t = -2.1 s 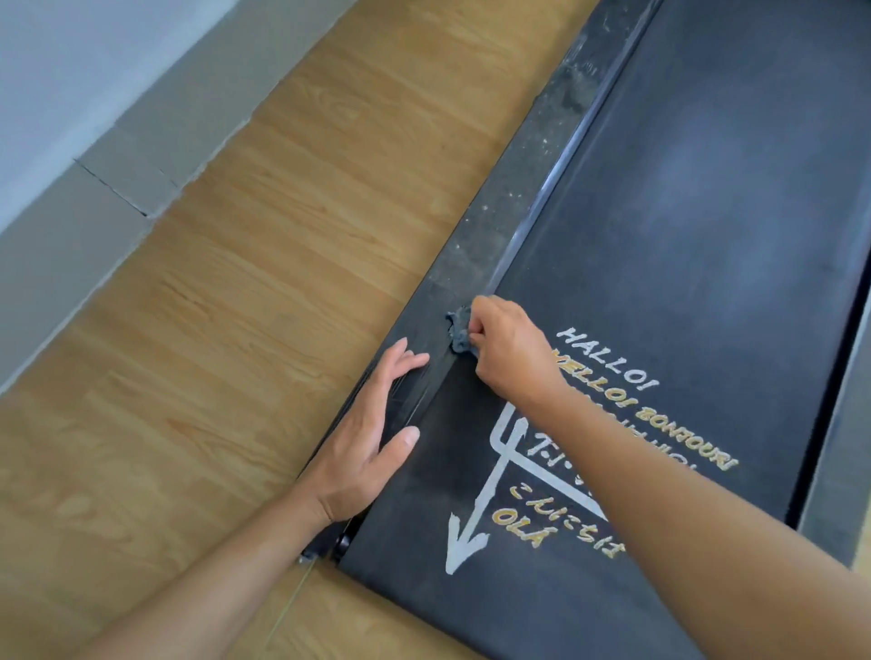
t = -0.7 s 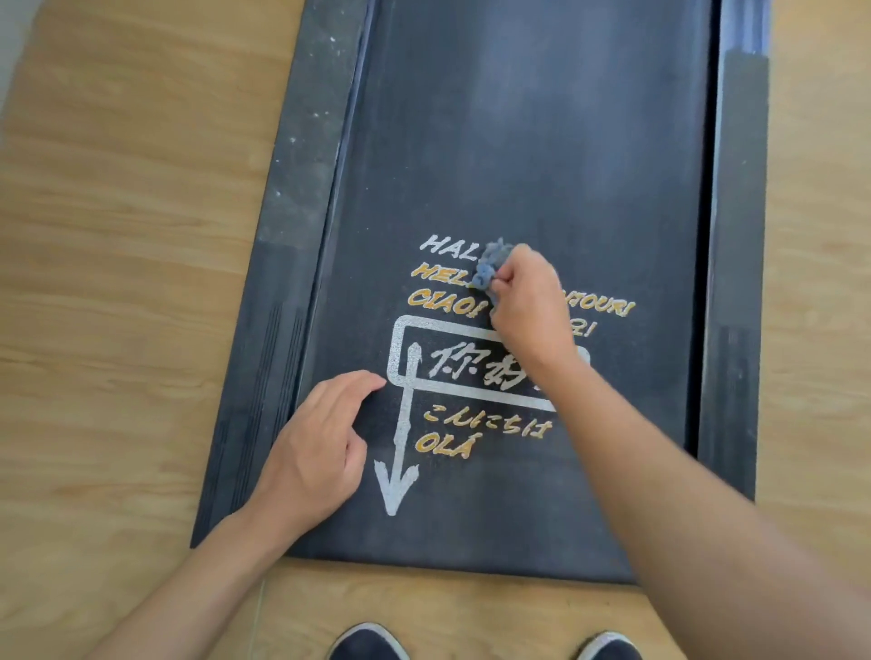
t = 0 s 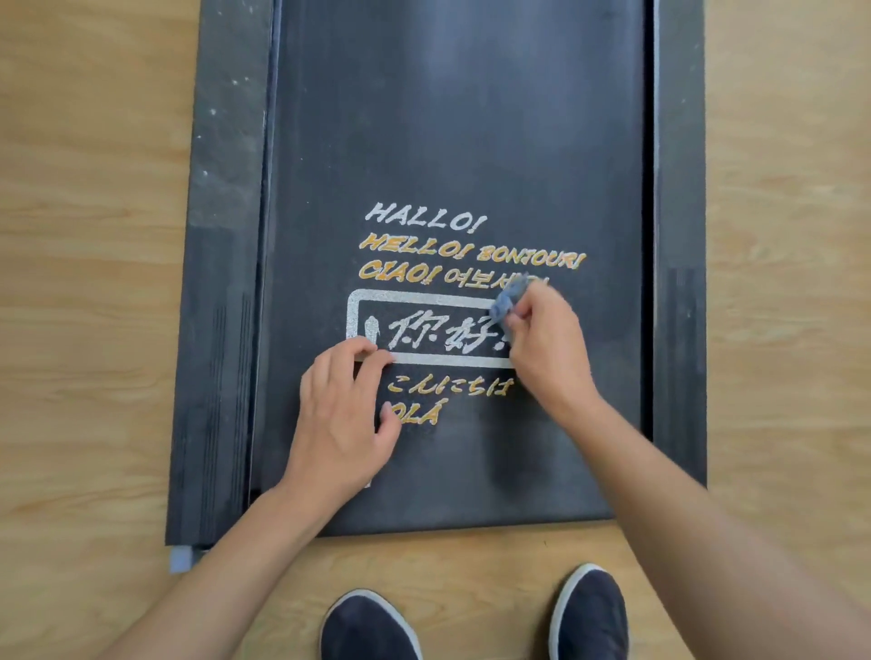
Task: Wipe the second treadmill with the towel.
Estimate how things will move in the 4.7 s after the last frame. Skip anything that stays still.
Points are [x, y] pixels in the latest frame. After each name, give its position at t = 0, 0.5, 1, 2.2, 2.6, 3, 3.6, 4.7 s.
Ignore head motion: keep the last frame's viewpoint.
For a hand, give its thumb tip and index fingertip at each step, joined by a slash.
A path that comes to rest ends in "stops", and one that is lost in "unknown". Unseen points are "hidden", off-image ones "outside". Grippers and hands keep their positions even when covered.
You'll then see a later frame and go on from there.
small blue towel: [510, 298] [430, 292] [574, 245] [606, 362] [593, 212] [316, 115] [620, 169] [599, 161]
left hand: [383, 411]/[386, 366] [385, 409]/[389, 362] [384, 406]/[387, 361] [366, 380]/[385, 345] [291, 345]/[308, 313] [294, 347]/[308, 311] [294, 345]/[307, 315] [293, 346]/[304, 318]
right hand: [520, 324]/[514, 324] [451, 312]/[448, 308] [582, 265]/[587, 269] [612, 377]/[618, 384] [602, 214]/[605, 218] [292, 145]/[281, 121] [622, 191]/[620, 181] [599, 177]/[605, 164]

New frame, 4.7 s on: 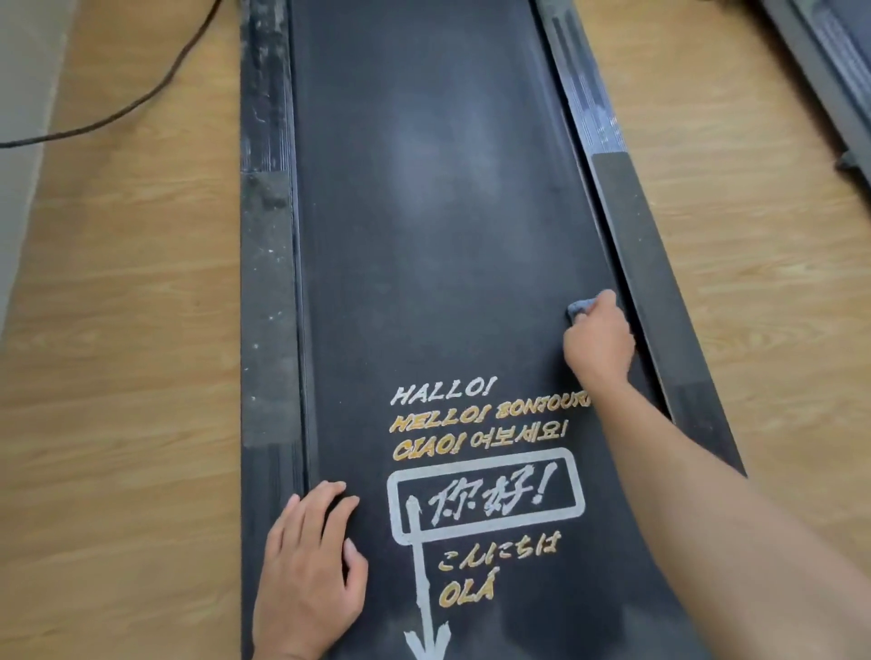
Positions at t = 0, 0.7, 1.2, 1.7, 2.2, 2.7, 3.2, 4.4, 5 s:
small blue towel: [581, 310] [616, 336] [348, 388] [638, 384] [356, 403] [638, 384] [347, 424] [334, 433] [614, 428]
left hand: [342, 546]/[348, 509] [344, 544]/[346, 505] [344, 544]/[340, 507] [345, 545]/[343, 520] [337, 548]/[325, 517] [340, 550]/[331, 511] [338, 542]/[314, 533] [317, 552]/[319, 532] [338, 634]/[331, 589]
right hand: [585, 323]/[587, 312] [621, 352]/[619, 342] [323, 418]/[314, 380] [651, 398]/[656, 393] [324, 434]/[328, 397] [650, 397]/[655, 393] [316, 452]/[316, 423] [339, 472]/[329, 448] [605, 439]/[604, 441]

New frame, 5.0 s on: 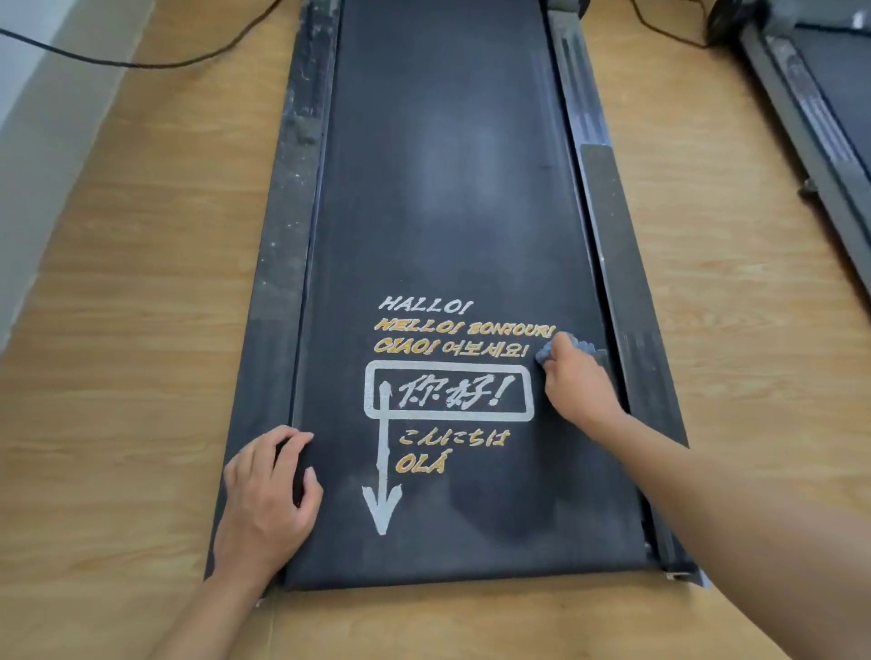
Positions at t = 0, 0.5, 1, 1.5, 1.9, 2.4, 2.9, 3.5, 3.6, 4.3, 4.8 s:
small blue towel: [566, 351] [351, 334] [585, 360] [328, 355] [597, 365] [317, 360] [605, 384] [323, 353] [375, 366] [479, 416] [461, 399]
left hand: [304, 474]/[303, 444] [303, 478]/[284, 486] [305, 478]/[290, 479] [299, 482]/[288, 478] [303, 479]/[292, 477] [297, 482]/[286, 480] [298, 479]/[289, 482] [298, 482]/[288, 493] [297, 482]/[286, 495] [289, 479]/[285, 492] [271, 516]/[269, 533]
right hand: [558, 361]/[556, 362] [360, 366]/[345, 339] [582, 372]/[580, 368] [341, 392]/[326, 367] [617, 388]/[607, 374] [303, 406]/[296, 384] [624, 416]/[620, 404] [328, 398]/[315, 372] [389, 409]/[373, 378] [473, 454]/[461, 438] [475, 440]/[458, 405]

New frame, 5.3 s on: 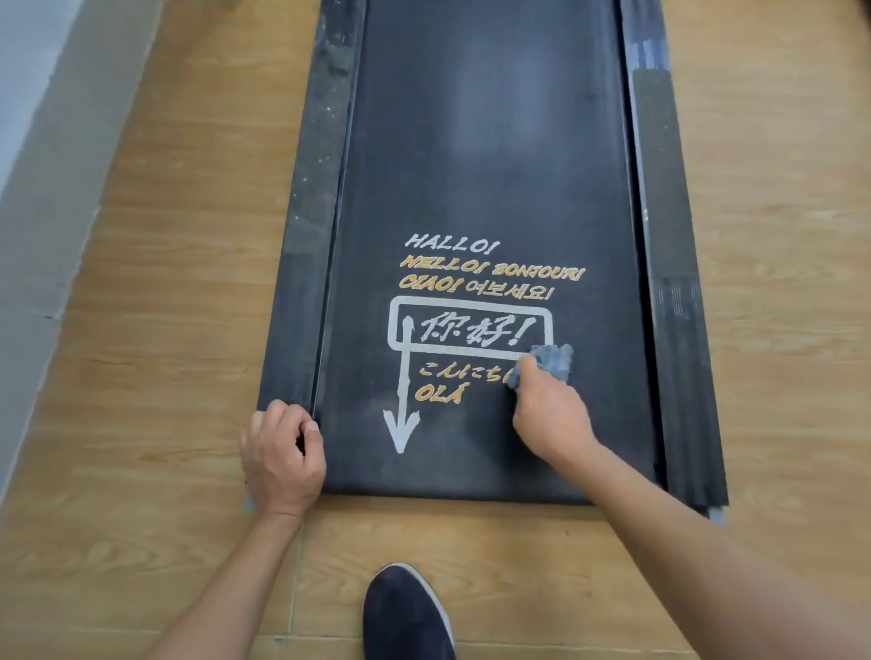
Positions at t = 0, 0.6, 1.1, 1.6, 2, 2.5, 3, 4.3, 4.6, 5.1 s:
small blue towel: [546, 363] [489, 348] [618, 359] [615, 419] [610, 388] [613, 382] [590, 466] [537, 466] [513, 498] [467, 399]
left hand: [306, 422]/[306, 436] [297, 424]/[302, 439] [483, 466]/[491, 441] [525, 484]/[539, 417] [526, 481]/[540, 414] [528, 474]/[541, 411] [529, 471]/[543, 408] [483, 468]/[464, 406] [482, 470]/[463, 408] [443, 458]/[455, 401]
right hand: [538, 398]/[524, 382] [494, 386]/[481, 351] [633, 380]/[630, 371] [613, 462]/[613, 452] [625, 410]/[620, 405] [609, 396]/[610, 376] [610, 473]/[604, 477] [555, 473]/[553, 479] [534, 504]/[529, 506] [485, 409]/[479, 409]

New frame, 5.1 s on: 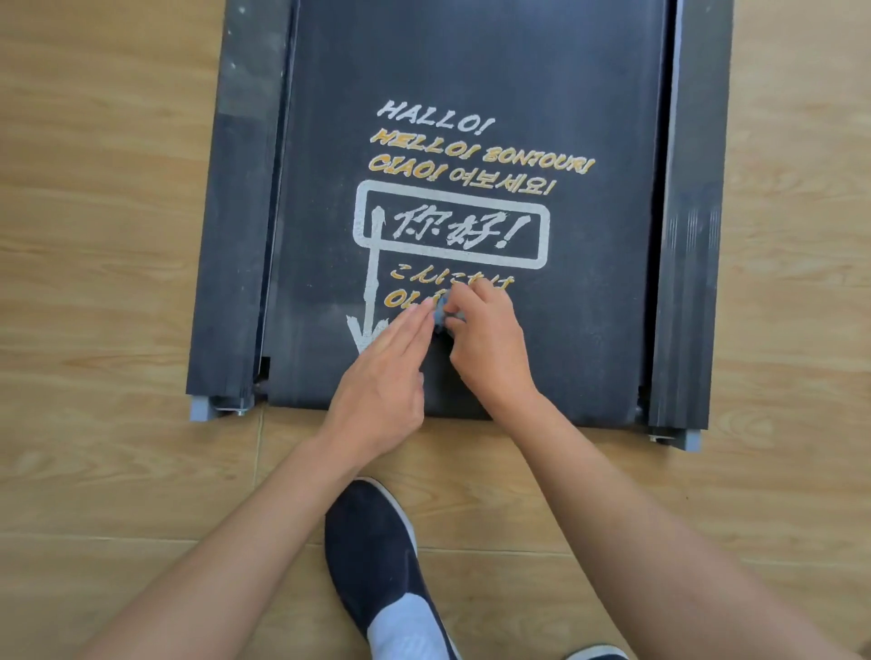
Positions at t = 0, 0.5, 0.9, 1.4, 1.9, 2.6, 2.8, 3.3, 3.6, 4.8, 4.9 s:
small blue towel: [442, 309] [428, 309] [408, 373] [392, 397] [355, 393] [344, 355] [327, 289] [272, 270] [275, 370] [620, 287] [607, 286]
left hand: [412, 372]/[428, 310] [384, 357]/[381, 302] [382, 363]/[382, 300] [359, 363]/[378, 289] [304, 384]/[312, 317] [269, 378]/[288, 301] [262, 381]/[282, 320] [240, 391]/[262, 357] [267, 400]/[250, 347] [255, 369]/[272, 329] [254, 369]/[269, 327]
right hand: [462, 320]/[455, 320] [459, 320]/[446, 317] [439, 377]/[422, 377] [427, 404]/[409, 408] [386, 395]/[367, 404] [373, 363]/[354, 366] [361, 297]/[344, 299] [308, 268]/[289, 272] [300, 360]/[290, 372] [654, 297]/[644, 298] [626, 298]/[618, 301]

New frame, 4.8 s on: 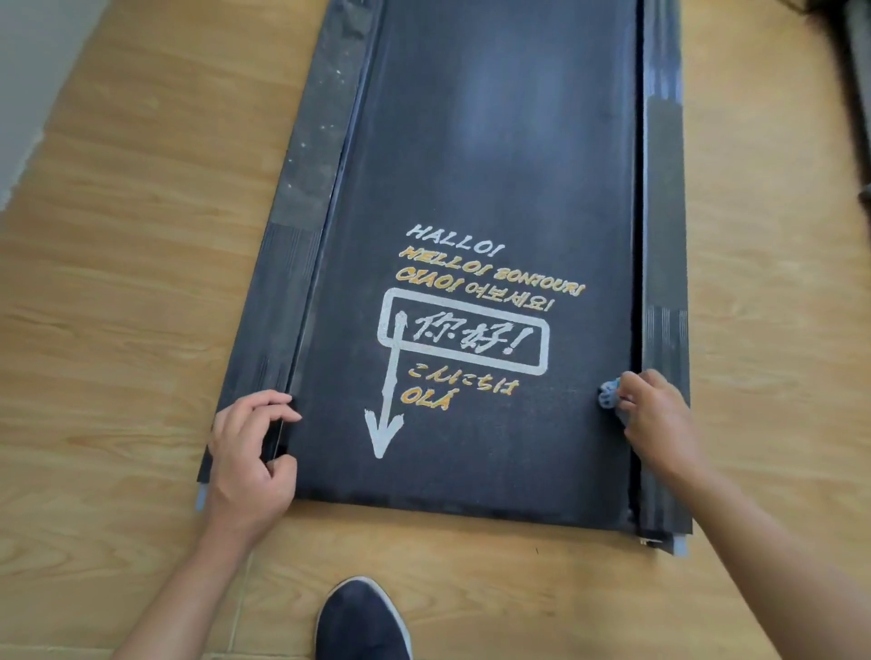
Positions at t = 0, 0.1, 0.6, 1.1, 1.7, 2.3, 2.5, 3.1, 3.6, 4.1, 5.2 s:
small blue towel: [611, 396] [601, 395] [314, 335] [597, 386] [434, 405] [416, 415] [287, 420] [570, 452] [322, 450] [533, 482] [420, 509]
left hand: [276, 460]/[297, 420] [275, 460]/[295, 417] [269, 465]/[291, 414] [276, 459]/[294, 412] [271, 461]/[282, 420] [261, 475]/[280, 430] [261, 472]/[262, 451] [319, 468]/[344, 431] [218, 529]/[229, 502] [319, 509]/[339, 481] [279, 507]/[317, 467]
right hand: [640, 407]/[633, 409] [617, 406]/[611, 409] [341, 341]/[333, 342] [606, 397]/[609, 402] [460, 413]/[453, 415] [439, 426]/[429, 427] [315, 419]/[304, 413] [592, 466]/[586, 468] [363, 456]/[340, 453] [559, 500]/[553, 501] [444, 513]/[427, 515]

